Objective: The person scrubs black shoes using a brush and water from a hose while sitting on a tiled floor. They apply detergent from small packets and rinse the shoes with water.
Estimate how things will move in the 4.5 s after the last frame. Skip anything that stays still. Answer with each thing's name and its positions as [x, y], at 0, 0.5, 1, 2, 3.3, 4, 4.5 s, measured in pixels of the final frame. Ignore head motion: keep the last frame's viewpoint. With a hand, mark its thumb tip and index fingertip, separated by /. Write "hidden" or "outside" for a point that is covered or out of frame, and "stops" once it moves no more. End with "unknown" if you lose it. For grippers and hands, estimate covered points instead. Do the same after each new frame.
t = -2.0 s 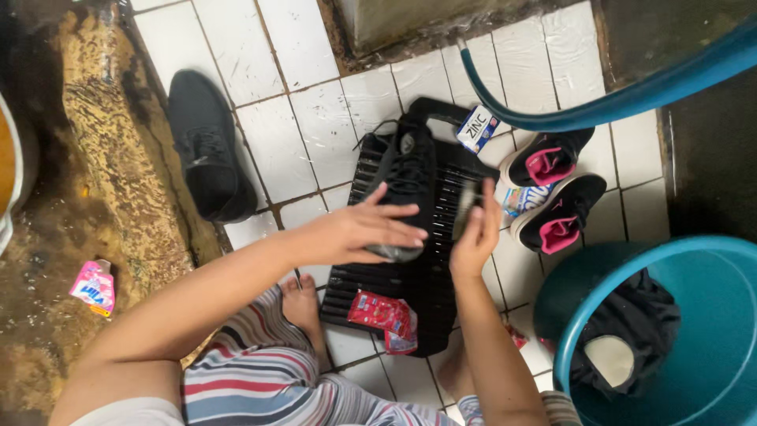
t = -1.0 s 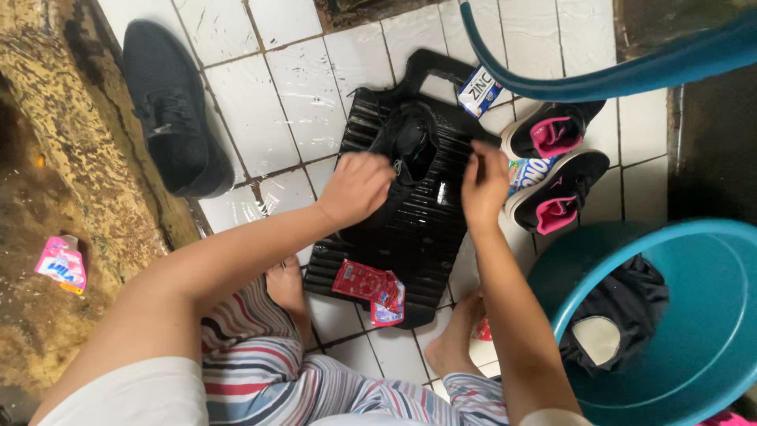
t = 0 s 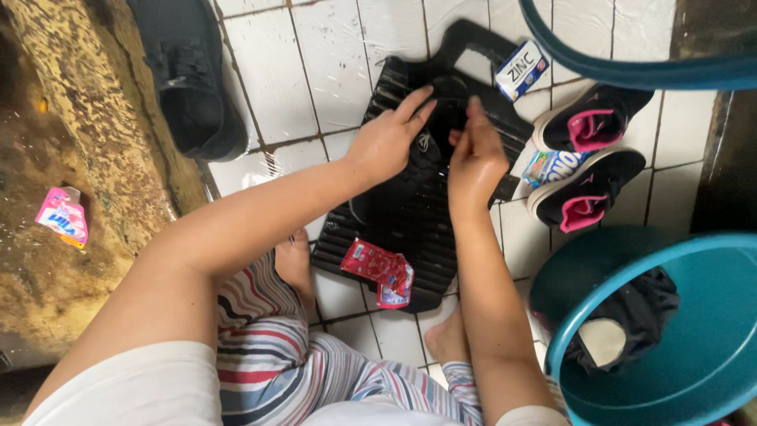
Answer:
black lace-up sneaker: [416, 156] [419, 152] [421, 149] [458, 75] [443, 71] [447, 81] [448, 81]
blue water hose: [615, 73] [615, 73] [615, 73] [615, 73] [599, 151] [550, 208] [573, 179]
left hand: [402, 141]/[432, 103] [409, 150]/[429, 147] [404, 162]/[435, 151] [291, 221]/[305, 197] [410, 145]/[438, 110] [408, 165]/[415, 124] [411, 165]/[412, 125]
right hand: [472, 128]/[474, 103] [462, 152]/[456, 128] [455, 152]/[445, 136] [522, 66]/[536, 30] [580, 134]/[566, 130] [512, 193]/[500, 188] [548, 166]/[535, 159]

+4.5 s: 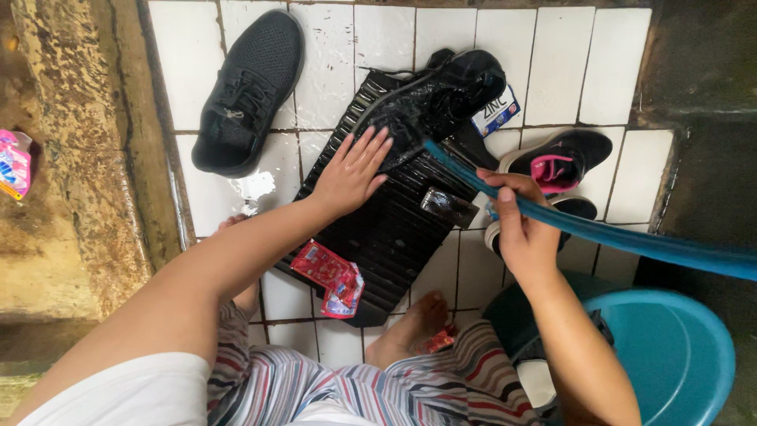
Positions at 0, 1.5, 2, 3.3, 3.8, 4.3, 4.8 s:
black lace-up sneaker: [428, 106] [444, 114] [384, 102] [396, 161] [394, 159] [401, 155] [398, 152]
small dark scrub brush: [450, 207] [442, 197] [464, 132] [445, 136] [424, 147] [403, 171] [390, 179]
blue water hose: [526, 207] [557, 78] stops
left hand: [384, 178]/[390, 141] [429, 128]/[448, 96] [421, 156]/[412, 138] [355, 144]/[407, 157] [354, 144]/[407, 157] [352, 146]/[402, 157] [350, 143]/[398, 158]
right hand: [506, 189]/[496, 183] [441, 214]/[449, 177] [477, 131]/[458, 121] [421, 173]/[425, 139] [421, 166]/[427, 135] [394, 199]/[389, 169] [387, 201]/[377, 171]

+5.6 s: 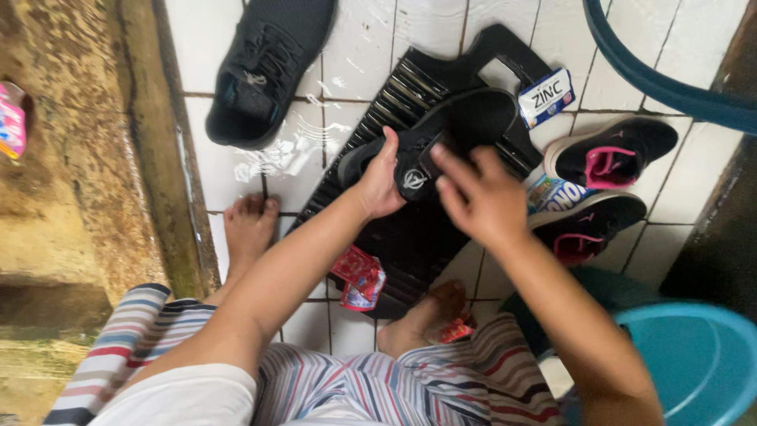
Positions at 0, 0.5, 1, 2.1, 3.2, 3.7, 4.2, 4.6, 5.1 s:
black lace-up sneaker: [432, 140] [428, 163] [440, 160] [439, 139] [483, 124] [478, 117] [473, 106] [465, 70] [450, 95]
small dark scrub brush: [442, 157] [507, 117] [434, 159] [552, 132] [536, 143] [468, 224] [508, 194] stops
blue water hose: [662, 90] [662, 90] [662, 90] [662, 90] [662, 90] [662, 90] [631, 110] [565, 320] [566, 273]
left hand: [387, 126]/[440, 142] [438, 199]/[438, 179] [449, 193]/[451, 167] [461, 184]/[450, 174] [448, 126]/[454, 129] [441, 110]/[452, 115] [448, 136]/[448, 116] [461, 131]/[453, 118] [444, 175]/[446, 150]
right hand: [444, 186]/[439, 157] [481, 139]/[489, 104] [432, 181]/[439, 142] [528, 150]/[553, 119] [467, 182]/[526, 133] [444, 218]/[492, 169] [577, 111]/[601, 85] [553, 347]/[544, 312] [528, 312]/[527, 287]

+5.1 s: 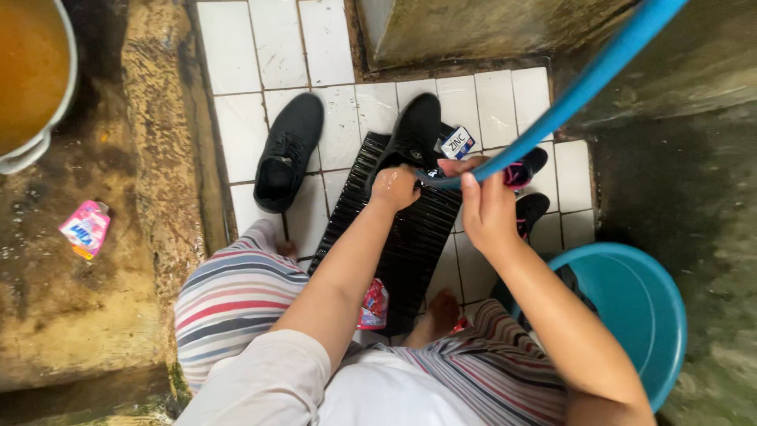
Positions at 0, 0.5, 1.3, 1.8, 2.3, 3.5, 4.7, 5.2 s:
black lace-up sneaker: [408, 140] [408, 134] [409, 137] [412, 136] [410, 142] [412, 142] [414, 137] [431, 126]
blue water hose: [487, 169] [499, 172] [505, 176] [506, 175] [507, 184] [490, 179] [472, 203] [473, 202]
left hand: [418, 190]/[415, 175] [410, 175]/[414, 164] [429, 142]/[429, 121] [433, 131]/[434, 110] [423, 140]/[423, 121] [404, 206]/[397, 195] [458, 209]/[474, 193] [463, 204]/[482, 190]
right hand: [469, 173]/[466, 166] [483, 168]/[477, 161] [493, 165]/[485, 157] [492, 161]/[485, 153] [494, 168]/[485, 159] [477, 177]/[469, 167] [434, 188]/[420, 174] [461, 212]/[476, 196]

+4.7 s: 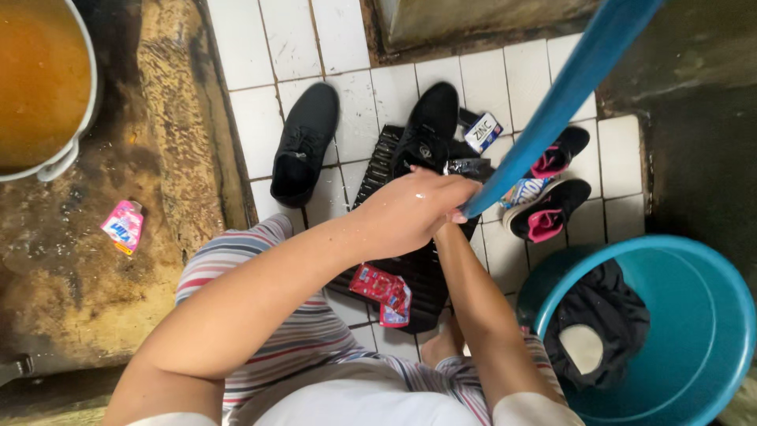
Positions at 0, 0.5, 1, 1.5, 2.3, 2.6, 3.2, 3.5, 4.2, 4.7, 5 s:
black lace-up sneaker: [426, 133] [424, 90] [425, 86] [428, 118] [433, 116] [432, 115] [435, 111] [433, 115] [426, 92] [417, 98] [432, 130]
blue water hose: [473, 207] [472, 202] [456, 190] [459, 194] [454, 189] [449, 191] [448, 193] [448, 191] [458, 180] [470, 206] [467, 217]
left hand: [452, 215]/[470, 198] [456, 210]/[476, 195] [441, 199]/[456, 183] [446, 201]/[459, 188] [441, 197]/[455, 183] [437, 199]/[450, 185] [432, 199]/[448, 186] [434, 200]/[449, 185] [444, 188]/[458, 173] [459, 218]/[473, 202] [452, 229]/[462, 216]
right hand: [447, 186]/[434, 172] [461, 216]/[479, 199] [443, 216]/[459, 206] [422, 208]/[424, 207] [412, 186]/[410, 188] [414, 186]/[412, 186] [422, 183]/[424, 179] [430, 179]/[433, 174] [452, 190]/[460, 180] [460, 221]/[479, 204] [432, 181]/[433, 175]

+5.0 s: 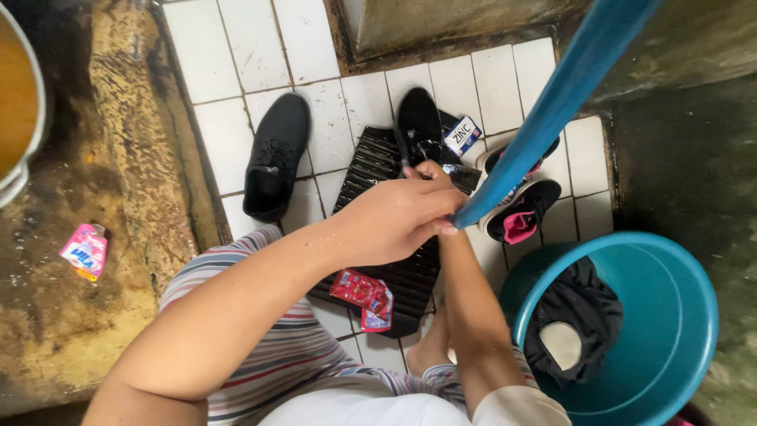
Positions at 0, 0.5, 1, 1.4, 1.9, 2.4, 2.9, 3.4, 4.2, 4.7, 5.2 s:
black lace-up sneaker: [419, 133] [406, 142] [411, 141] [413, 126] [381, 110] [352, 120] [369, 154] [365, 150] [374, 151] [362, 157] [362, 152]
blue water hose: [464, 218] [471, 199] [472, 193] [460, 174] [437, 144] [432, 145] [433, 153] [444, 143] [442, 154] [436, 154] [425, 181]
left hand: [450, 230]/[459, 217] [462, 210]/[466, 193] [466, 206]/[470, 184] [453, 183]/[462, 161] [430, 158]/[440, 127] [421, 152]/[433, 126] [354, 178]/[337, 172] [398, 196]/[340, 185] [369, 133]/[361, 135] [332, 154]/[330, 148] [350, 181]/[343, 167]
right hand: [418, 181]/[418, 176] [460, 185]/[446, 179] [390, 197]/[402, 188] [408, 187]/[437, 172] [412, 164]/[410, 167] [402, 169]/[408, 147] [403, 148]/[396, 149] [418, 136]/[409, 135] [411, 148]/[401, 145] [414, 146]/[404, 144] [401, 177]/[391, 177]

